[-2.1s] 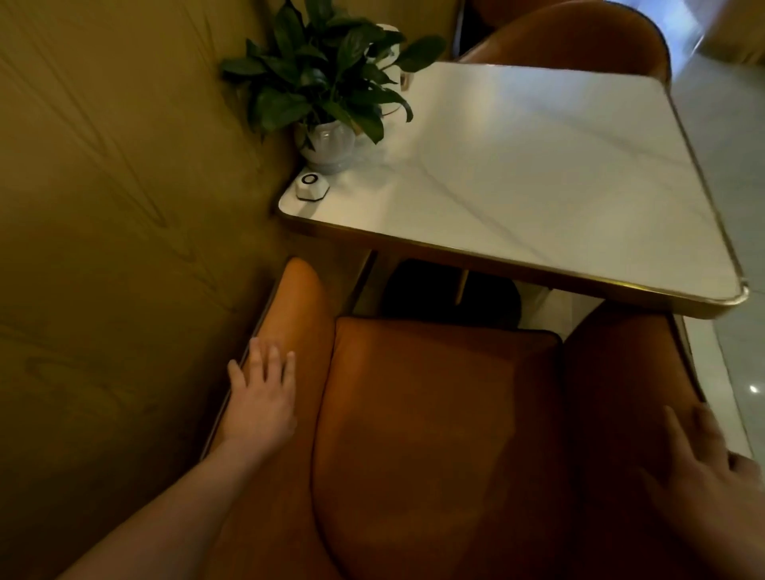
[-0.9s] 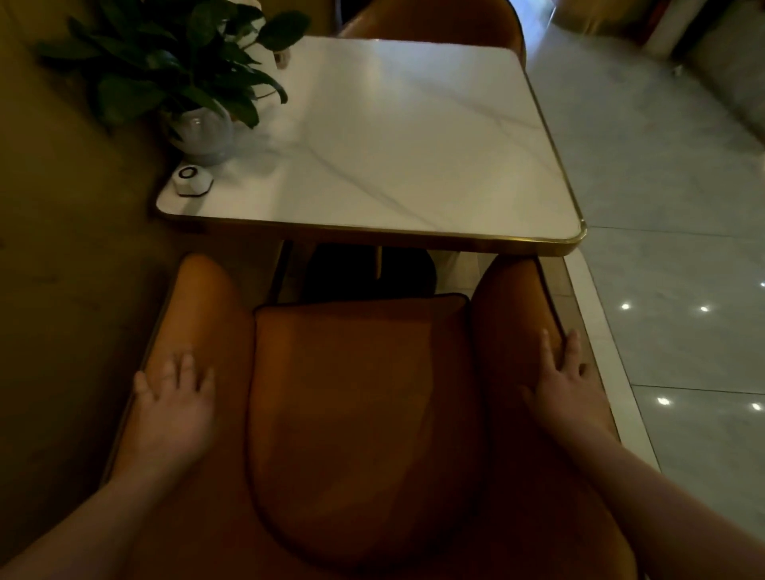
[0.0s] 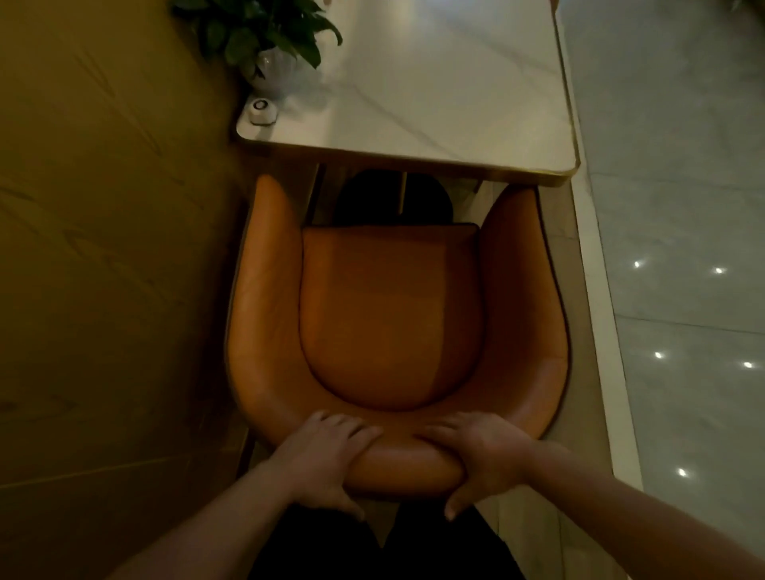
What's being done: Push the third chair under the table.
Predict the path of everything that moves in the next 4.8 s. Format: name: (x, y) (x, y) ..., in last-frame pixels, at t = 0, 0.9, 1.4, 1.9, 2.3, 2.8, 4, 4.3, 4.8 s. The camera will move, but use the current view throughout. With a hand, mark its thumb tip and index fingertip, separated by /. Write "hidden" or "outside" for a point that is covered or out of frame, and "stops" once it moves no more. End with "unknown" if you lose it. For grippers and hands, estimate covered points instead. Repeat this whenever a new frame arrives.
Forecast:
orange leather armchair: (394, 341) (386, 336) (380, 330) (377, 324) (377, 315) stops
left hand: (364, 513)/(382, 426) (325, 480)/(357, 416) (302, 472)/(341, 409) (291, 450)/(332, 398) (306, 443)/(340, 381) (333, 388)/(331, 382) (337, 378)/(333, 382) (338, 380)/(332, 382) (334, 363)/(331, 365)
right hand: (445, 512)/(414, 429) (411, 490)/(384, 420) (382, 487)/(364, 416) (370, 473)/(352, 402) (375, 457)/(363, 386) (360, 431)/(375, 387) (404, 360)/(425, 378) (415, 359)/(434, 380) (409, 362)/(417, 371)

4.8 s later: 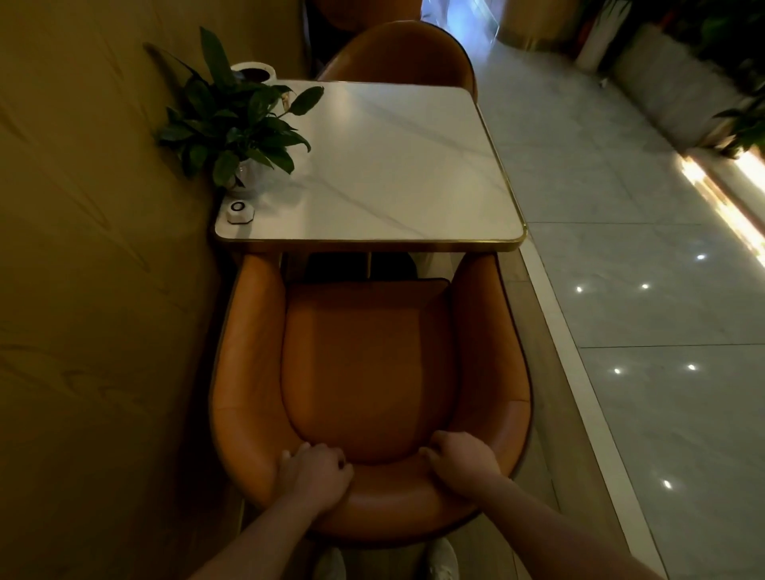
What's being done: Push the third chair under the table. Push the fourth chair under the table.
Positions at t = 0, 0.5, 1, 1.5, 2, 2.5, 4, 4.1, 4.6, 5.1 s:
orange leather armchair: (371, 392) (398, 255) stops
left hand: (348, 458)/(343, 460) (420, 380)/(405, 353) (521, 302)/(498, 276) (562, 233)/(539, 212) (574, 171)/(552, 156) (576, 120)/(555, 110) (494, 25)/(477, 22) (489, 24)/(472, 22) (446, 21)/(432, 27) (421, 30)/(414, 41)
right hand: (421, 443)/(428, 450) (470, 379)/(468, 362) (565, 296)/(556, 286) (603, 235)/(593, 226) (601, 175)/(593, 170) (597, 117)/(588, 114) (503, 11)/(494, 14) (497, 6)/(487, 8) (447, 1)/(439, 6) (414, 15)/(407, 23)

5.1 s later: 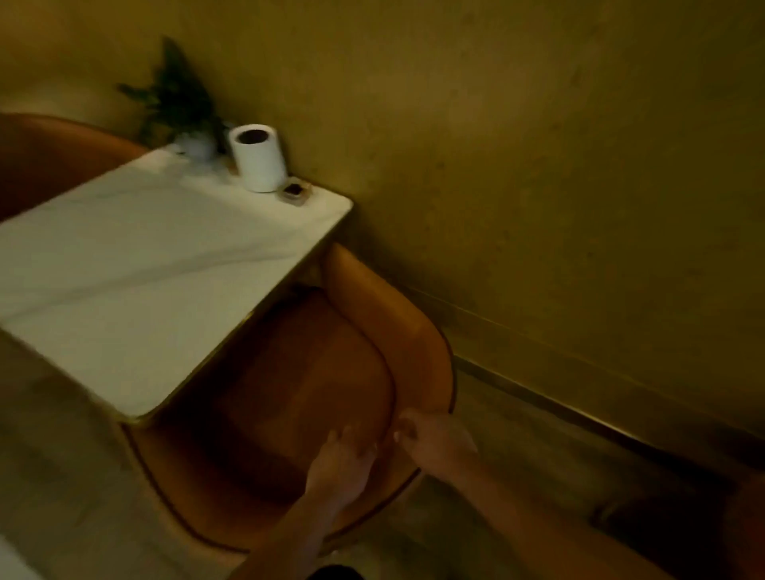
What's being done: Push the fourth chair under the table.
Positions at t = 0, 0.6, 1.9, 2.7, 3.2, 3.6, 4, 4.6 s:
orange leather armchair: (299, 401) (318, 402) (361, 385) (384, 374) (400, 357) (396, 349) (387, 332) (386, 329)
left hand: (359, 440)/(361, 431) (375, 459)/(367, 467) (419, 421)/(418, 447) (463, 388)/(468, 417) (468, 380)/(470, 406) (468, 363)/(470, 384) (460, 329)/(462, 348) (452, 327)/(462, 351)
right hand: (396, 431)/(398, 418) (390, 434)/(398, 437) (438, 406)/(450, 402) (463, 370)/(465, 371) (484, 346)/(490, 359) (482, 341)/(481, 345) (462, 301)/(463, 309) (453, 297)/(468, 301)

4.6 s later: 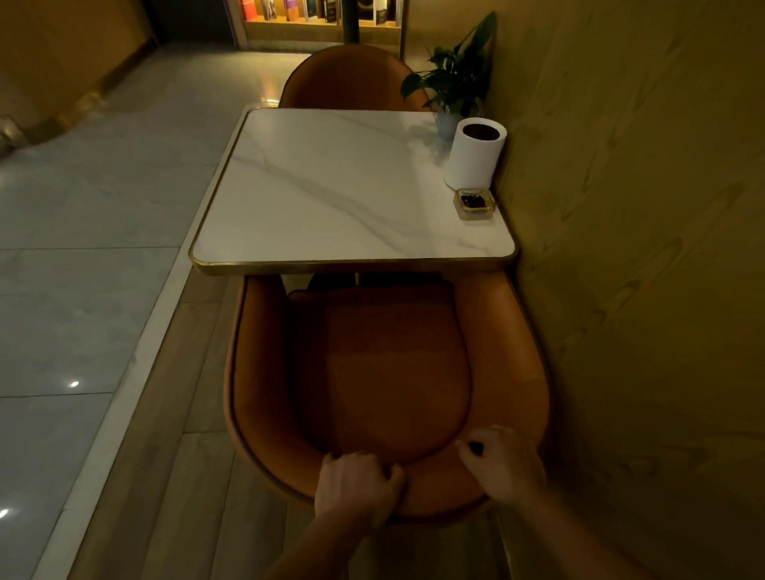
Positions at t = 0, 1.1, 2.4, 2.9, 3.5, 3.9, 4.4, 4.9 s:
orange leather armchair: (384, 385) (374, 384) (366, 388) (370, 389) (361, 395) (357, 394) (359, 398) (363, 404)
left hand: (401, 457)/(381, 492) (396, 455)/(381, 468) (366, 454)/(344, 484) (360, 454)/(342, 482) (339, 450)/(321, 481) (337, 454)/(321, 480) (326, 455)/(318, 431) (305, 464)/(289, 413)
right hand: (455, 435)/(470, 463) (445, 430)/(472, 459) (431, 440)/(444, 465) (431, 442)/(441, 464) (417, 465)/(430, 486) (418, 456)/(429, 476) (395, 444)/(405, 441) (379, 455)/(389, 428)

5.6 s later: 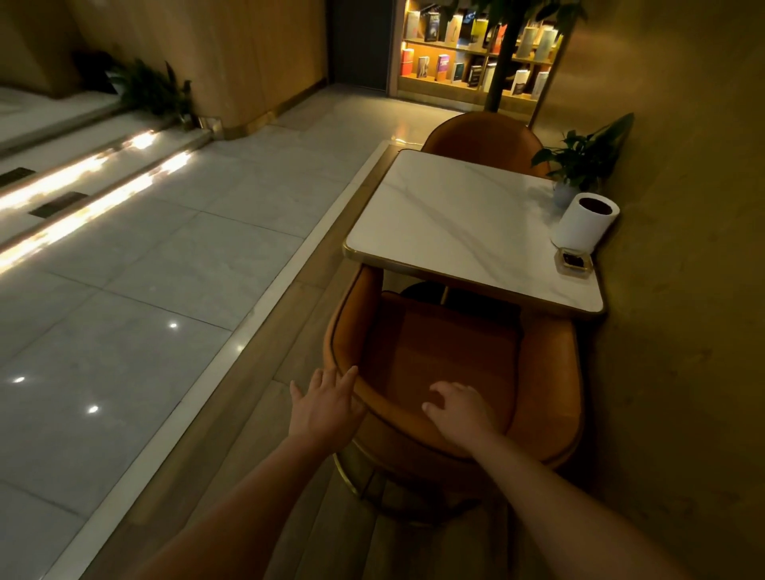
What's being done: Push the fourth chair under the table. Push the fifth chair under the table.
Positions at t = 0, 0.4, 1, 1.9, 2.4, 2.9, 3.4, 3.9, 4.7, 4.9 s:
left hand: (365, 395)/(354, 359) (269, 396)/(256, 357) (13, 467)/outside outside unknown
right hand: (424, 397)/(431, 379) (328, 378)/(338, 362) (116, 398)/(127, 375) outside outside unknown

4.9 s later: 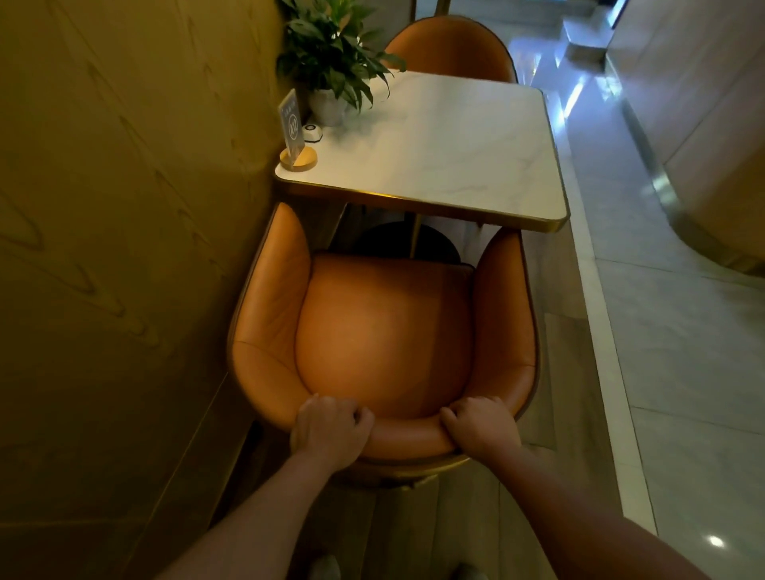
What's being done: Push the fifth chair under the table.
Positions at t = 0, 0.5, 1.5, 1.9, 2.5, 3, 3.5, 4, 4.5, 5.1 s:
orange leather armchair: (384, 347) (385, 340) (377, 321) stops
left hand: (365, 401)/(354, 427) (360, 392)/(347, 416) (352, 364)/(345, 364) (353, 353)/(343, 355) (349, 355)/(340, 371) (353, 355)/(345, 362) (344, 350)/(334, 326) (332, 308)/(325, 276) (371, 296)/(357, 262) (542, 264)/(521, 226)
right hand: (446, 403)/(459, 432) (435, 386)/(444, 416) (408, 372)/(415, 375) (408, 358)/(418, 369) (410, 357)/(417, 363) (411, 359)/(419, 362) (408, 355)/(419, 354) (409, 316)/(427, 310) (449, 309)/(460, 299) (613, 283)/(613, 270)

